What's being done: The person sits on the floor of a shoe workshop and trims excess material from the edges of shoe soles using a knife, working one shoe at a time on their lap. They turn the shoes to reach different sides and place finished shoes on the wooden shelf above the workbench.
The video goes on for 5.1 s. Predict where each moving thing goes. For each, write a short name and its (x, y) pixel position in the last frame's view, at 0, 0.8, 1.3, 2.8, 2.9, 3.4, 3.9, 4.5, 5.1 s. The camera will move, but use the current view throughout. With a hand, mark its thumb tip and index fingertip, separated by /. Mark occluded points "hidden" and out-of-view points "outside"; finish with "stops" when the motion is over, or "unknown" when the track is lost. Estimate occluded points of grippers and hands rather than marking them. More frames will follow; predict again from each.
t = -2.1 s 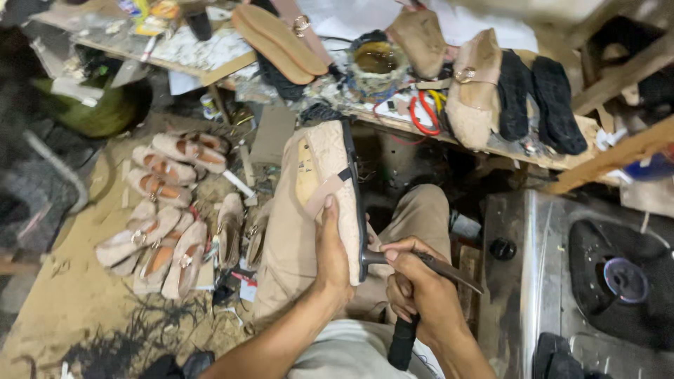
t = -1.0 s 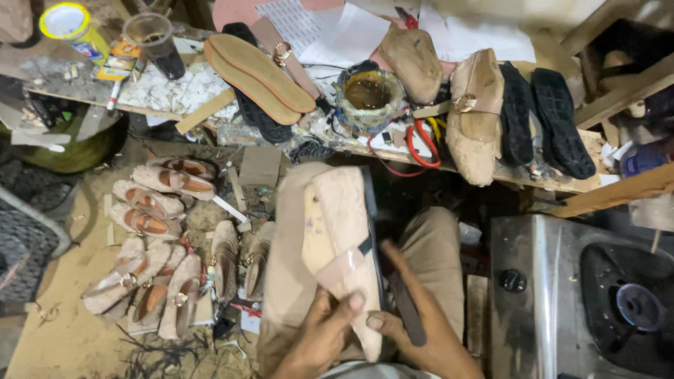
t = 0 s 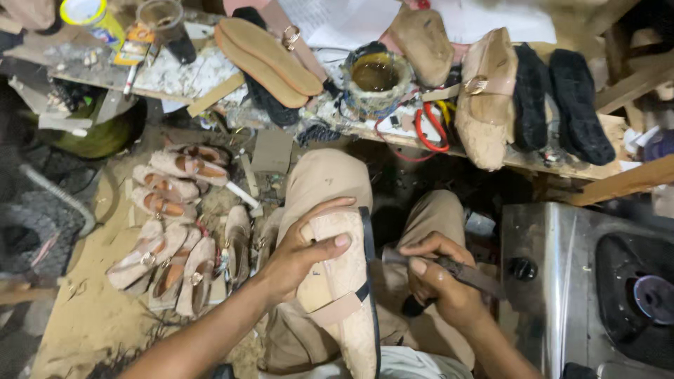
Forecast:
beige buckled shoe with black sole: (341, 290) (336, 298) (364, 235) (310, 290) (314, 287) (322, 225) (332, 216) (336, 212) (350, 209)
cobbler's hammer with black grip: (432, 279) (468, 240) (467, 274) (359, 370) outside (394, 341) (423, 297) (427, 283) (432, 239)
left hand: (349, 242)/(354, 204) (343, 243)/(343, 204) (372, 260)/(395, 193) (253, 303)/(288, 275) (275, 305)/(297, 285) (323, 265)/(300, 229) (339, 252)/(313, 218) (340, 245)/(318, 213) (348, 239)/(327, 205)
right hand: (410, 261)/(400, 255) (415, 230)/(410, 219) (482, 250)/(459, 229) outside/(312, 377) outside (360, 334)/(369, 295) (387, 283)/(383, 277) (387, 265)/(384, 257) (399, 249)/(401, 238)

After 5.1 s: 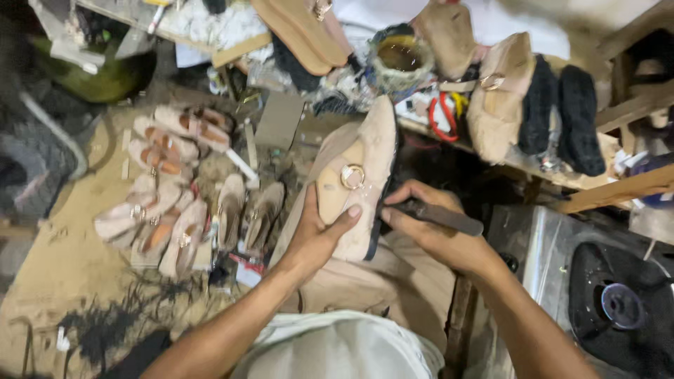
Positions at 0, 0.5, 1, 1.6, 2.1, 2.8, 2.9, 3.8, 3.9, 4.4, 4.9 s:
beige buckled shoe with black sole: (356, 181) (345, 182) (346, 184) (418, 190) (425, 193) stops
cobbler's hammer with black grip: (430, 219) (438, 236) (409, 200) (518, 227) (449, 274) (538, 262) outside (662, 315) (555, 372) (461, 256) outside
left hand: (352, 208)/(334, 175) (336, 203)/(328, 180) (332, 204)/(328, 179) (360, 147)/(369, 149) (395, 159)/(389, 155) (384, 155)/(387, 144) (382, 154)/(385, 146) (388, 150)/(388, 145) (387, 150)/(388, 146) (388, 156)/(388, 151) (386, 157)/(386, 152)
right hand: (398, 224)/(400, 215) (452, 191)/(423, 195) (425, 159)/(408, 171) (491, 225)/(512, 206) (485, 271)/(465, 260) (582, 246)/(537, 247) outside (532, 314)/(551, 290) (507, 298)/(487, 294) (488, 259)/(451, 269) (599, 328)/(542, 297)

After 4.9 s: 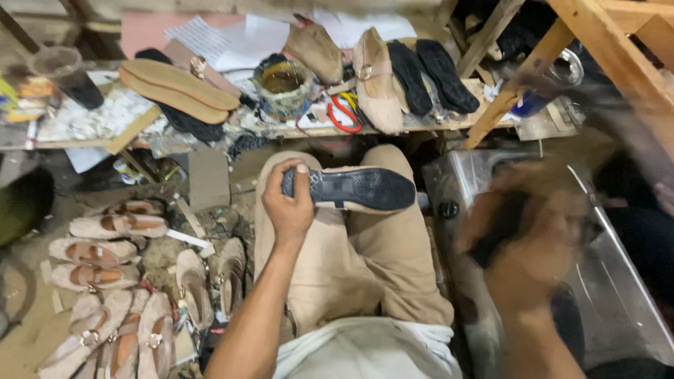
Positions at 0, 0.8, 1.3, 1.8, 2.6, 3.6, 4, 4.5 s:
cobbler's hammer with black grip: (542, 179) (454, 219) (460, 230) (390, 211) (501, 235) (351, 242) outside (408, 222)
left hand: (301, 168)/(300, 164) (295, 167)/(294, 163) (297, 170)/(295, 166) (299, 163)/(297, 160) (327, 208)/(302, 164) (318, 211)/(295, 162) (338, 193)/(338, 167) (339, 209)/(338, 175)
right hand: (506, 219)/(464, 219) (458, 220)/(425, 232) (463, 207)/(423, 218) (410, 191)/(389, 226) (463, 211)/(413, 226) (369, 244)/(350, 259) (588, 248)/(515, 218) (427, 219)/(406, 242)

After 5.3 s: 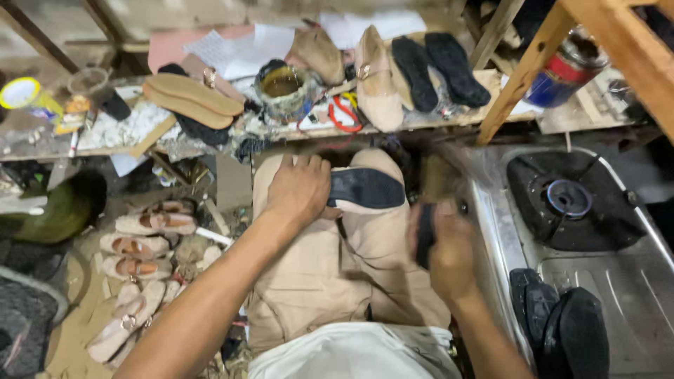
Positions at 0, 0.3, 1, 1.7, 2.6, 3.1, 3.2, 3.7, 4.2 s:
beige buckled shoe with black sole: (348, 191) (349, 188) (356, 191) (352, 187) (328, 167) (338, 183) (333, 191) (327, 214) (363, 215)
cobbler's hammer with black grip: (430, 205) (404, 201) (437, 213) (438, 219) (276, 349) stops
left hand: (333, 217)/(319, 172) (339, 214)/(323, 172) (342, 216)/(331, 176) (362, 192)/(366, 156) (329, 161)/(310, 108) (274, 153)/(290, 140) (294, 159)/(309, 150) (271, 147)/(294, 135) (276, 112)/(297, 145)
right hand: (437, 214)/(405, 232) (417, 219)/(390, 237) (449, 224)/(416, 243) (450, 222)/(414, 239) (360, 256)/(371, 214) (350, 265)/(368, 168) (332, 262)/(354, 157) (332, 278)/(347, 187) (405, 252)/(408, 218)

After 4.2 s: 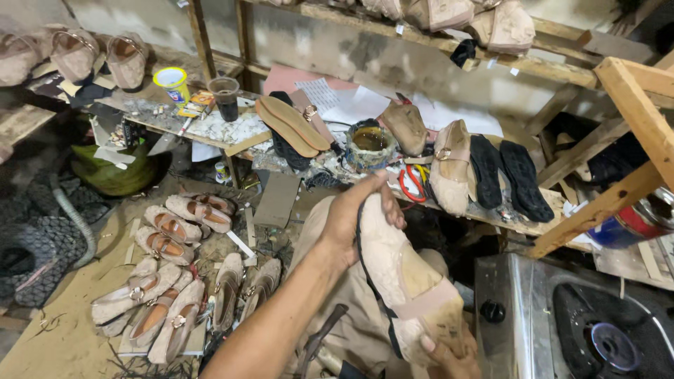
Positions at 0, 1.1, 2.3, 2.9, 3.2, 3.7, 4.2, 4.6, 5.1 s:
beige buckled shoe with black sole: (409, 284) (370, 229) (366, 197) (341, 195) (334, 200) (356, 201) (345, 206) (423, 247) (425, 268)
cobbler's hammer with black grip: (332, 360) (332, 360) (487, 229) (467, 265) (463, 236) (512, 258) (343, 353) stops
left hand: (378, 171)/(384, 204) (370, 110)/(411, 153) (368, 118)/(384, 151) (307, 115)/(327, 135) (295, 121)/(312, 141) (349, 125)/(361, 139) (317, 140)/(333, 138) (352, 221)/(354, 209) (372, 229)/(409, 218)
right hand: (431, 336)/(440, 303) (357, 302)/(351, 293) (497, 228)/(480, 219) (463, 243)/(430, 246) (451, 230)/(425, 236) (510, 260)/(462, 246) (363, 327)/(371, 302) (417, 271)/(434, 241) (436, 308)/(425, 291)

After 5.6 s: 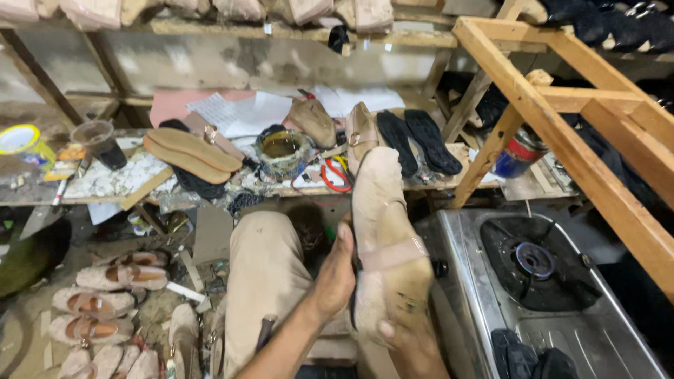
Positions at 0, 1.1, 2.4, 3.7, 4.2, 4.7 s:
beige buckled shoe with black sole: (390, 247) (325, 260) (296, 296) hidden hidden hidden
beige buckled shoe without sole: (361, 132) (361, 132) (361, 132) (361, 132) (375, 139) (370, 143)
left hand: (346, 223)/(360, 203) (270, 199)/(283, 194) (255, 341)/(270, 299) (147, 207)/(149, 199) (317, 245)/(324, 240) (341, 258)/(346, 254)
right hand: (389, 333)/(398, 286) (344, 330)/(366, 251) (325, 200)/(313, 228) (364, 175)/(367, 156) (374, 174)/(392, 152) (360, 181)/(376, 153)

